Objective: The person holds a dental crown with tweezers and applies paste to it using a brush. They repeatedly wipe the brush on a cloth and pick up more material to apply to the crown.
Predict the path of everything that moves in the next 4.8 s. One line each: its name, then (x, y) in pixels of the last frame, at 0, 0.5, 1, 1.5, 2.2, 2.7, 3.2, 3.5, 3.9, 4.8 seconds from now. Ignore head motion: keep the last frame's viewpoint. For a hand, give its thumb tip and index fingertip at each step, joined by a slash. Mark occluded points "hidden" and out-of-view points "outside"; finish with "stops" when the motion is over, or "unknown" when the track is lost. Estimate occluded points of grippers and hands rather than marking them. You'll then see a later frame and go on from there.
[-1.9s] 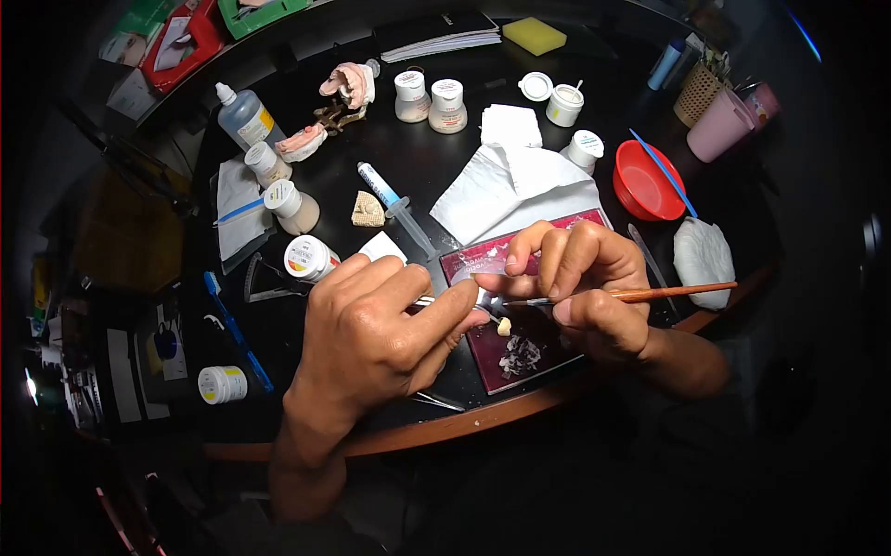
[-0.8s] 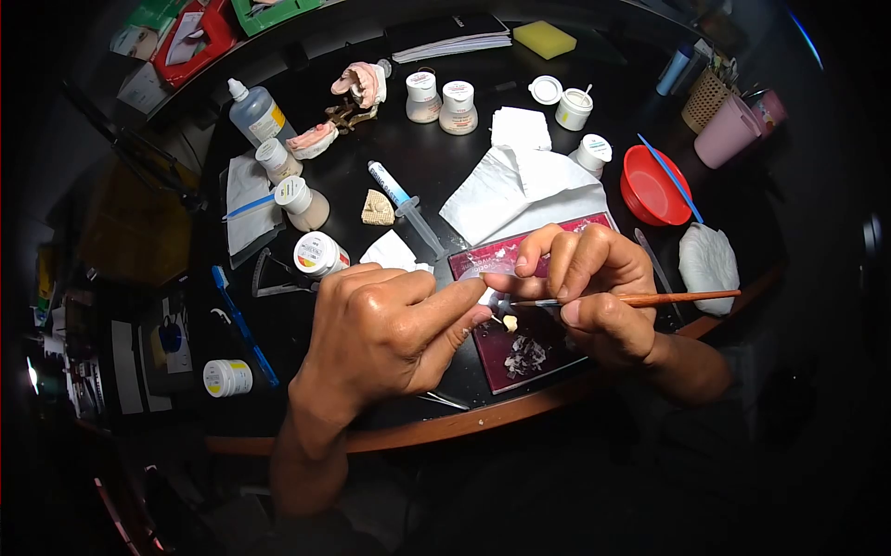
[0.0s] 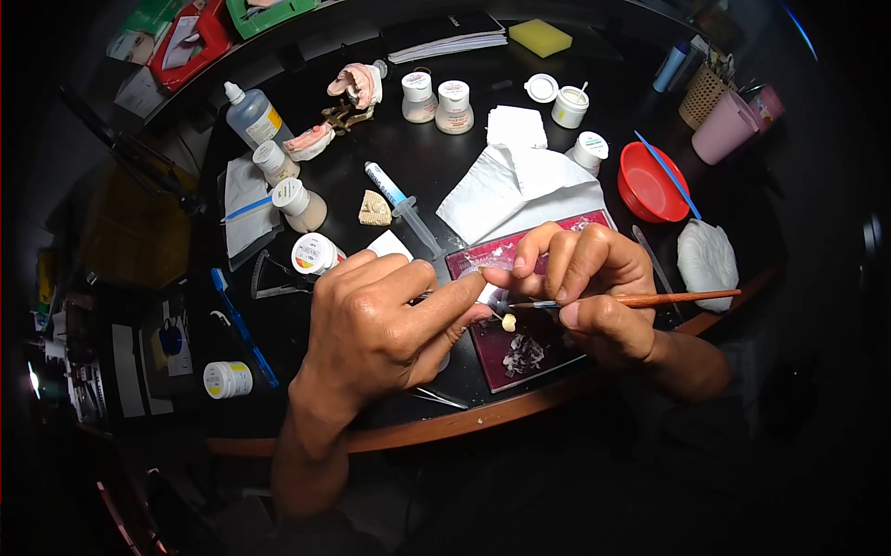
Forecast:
wooden-handled brush: (626, 300) (627, 302) (628, 301) (662, 317) (588, 420) (582, 415) (615, 397) (627, 370) (615, 355) (609, 409)
metal tweezers: (494, 316) (494, 315) (495, 316) (484, 296) (476, 281) (476, 282) (469, 281) (404, 266) (409, 276) (426, 276)
ivory dental crown: (508, 322) (508, 323) (509, 323) (501, 305) (494, 286) (493, 286) (488, 290) (486, 293) (496, 299) (502, 302)
left hand: (477, 312)/(481, 282) (474, 309)/(484, 277) (472, 309)/(483, 279) (462, 293)/(468, 261) (441, 276)/(432, 271) (441, 277)/(432, 272) (441, 282)/(452, 267) (440, 284)/(470, 259) (455, 293)/(482, 259) (450, 293)/(489, 254)
right hand: (570, 313)/(573, 306) (570, 313)/(572, 306) (570, 316)/(572, 306) (615, 307)/(621, 287) (548, 395)/(548, 391) (539, 389)/(543, 386) (563, 380)/(565, 374) (559, 343)/(551, 328) (552, 331)/(551, 314) (523, 356)/(530, 349)

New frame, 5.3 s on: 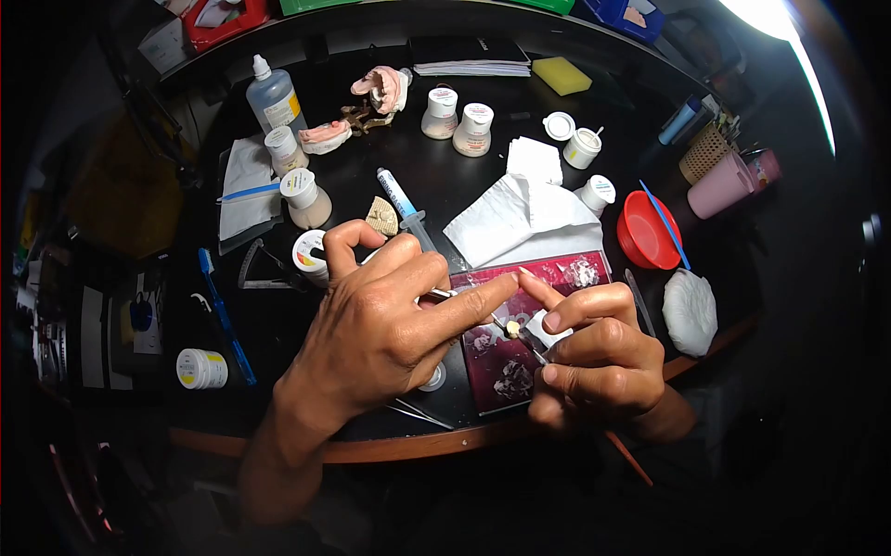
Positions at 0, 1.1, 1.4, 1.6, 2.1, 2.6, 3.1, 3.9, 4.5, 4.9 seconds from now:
ivory dental crown: (512, 328) (511, 325) (511, 326) (511, 327) (511, 327) (512, 327) (510, 327) (512, 329) (514, 329) (503, 309)
left hand: (456, 308)/(507, 287) (471, 313)/(503, 286) (456, 308)/(503, 285) (456, 309)/(504, 286) (467, 315)/(503, 287) (465, 313)/(504, 287) (470, 317)/(502, 284) stops

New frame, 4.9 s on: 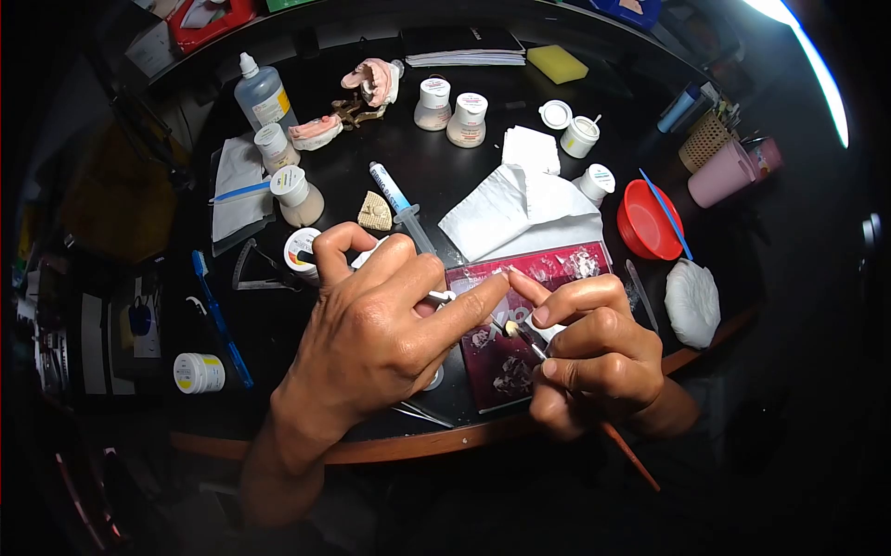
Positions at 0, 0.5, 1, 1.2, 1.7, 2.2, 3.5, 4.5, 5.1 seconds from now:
wooden-handled brush: (608, 428) (723, 251) (728, 249) (732, 310) (696, 375) (617, 391) (735, 314) (618, 396) (609, 400)
metal tweezers: (451, 284) (469, 271) (458, 254) (455, 253) (458, 257) (459, 263) (466, 279) (480, 288) (427, 281)
ivory dental crown: (500, 305) (485, 280) (476, 261) (474, 258) (474, 259) (481, 270) (480, 281) (496, 293) (511, 314)
right hand: (533, 368)/(550, 371) (687, 213)/(688, 215) (695, 231)/(696, 232) (706, 291)/(710, 294) (660, 339)/(673, 339) (551, 362)/(561, 345) (710, 298)/(711, 301) (551, 366)/(563, 345) (540, 363)/(567, 358)

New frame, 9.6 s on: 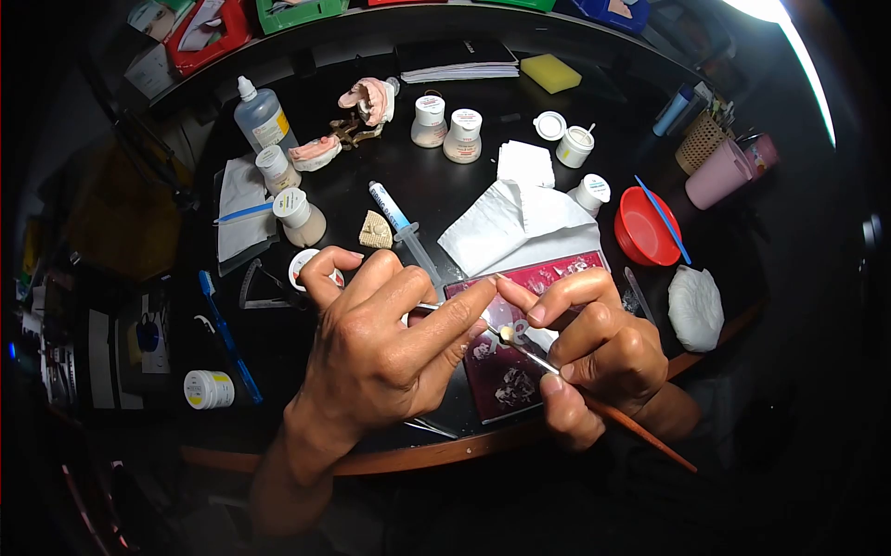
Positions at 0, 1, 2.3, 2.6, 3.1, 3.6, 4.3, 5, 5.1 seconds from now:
wooden-handled brush: (606, 409) (606, 413) (606, 410) (606, 408) (612, 410) (606, 414) (628, 431) (621, 421) (621, 421)
metal tweezers: (428, 306) (427, 306) (430, 306) (431, 307) (430, 307) (430, 308) (428, 307) (495, 321) (496, 320)

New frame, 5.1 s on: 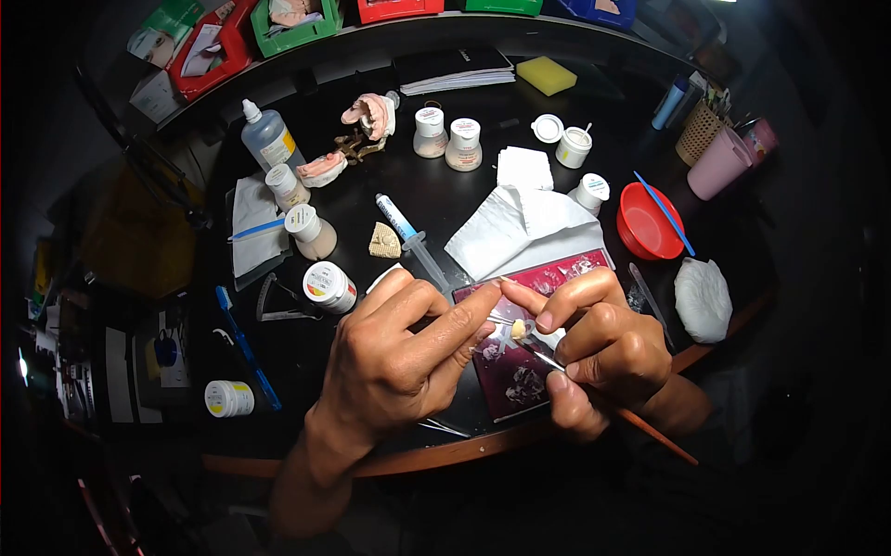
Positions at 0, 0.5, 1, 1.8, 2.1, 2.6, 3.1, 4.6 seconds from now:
wooden-handled brush: (622, 411) (621, 405) (617, 389) (615, 392) (612, 394) (619, 394) (623, 392) (617, 396)
metal tweezers: (498, 320) (496, 320) (433, 318) stops

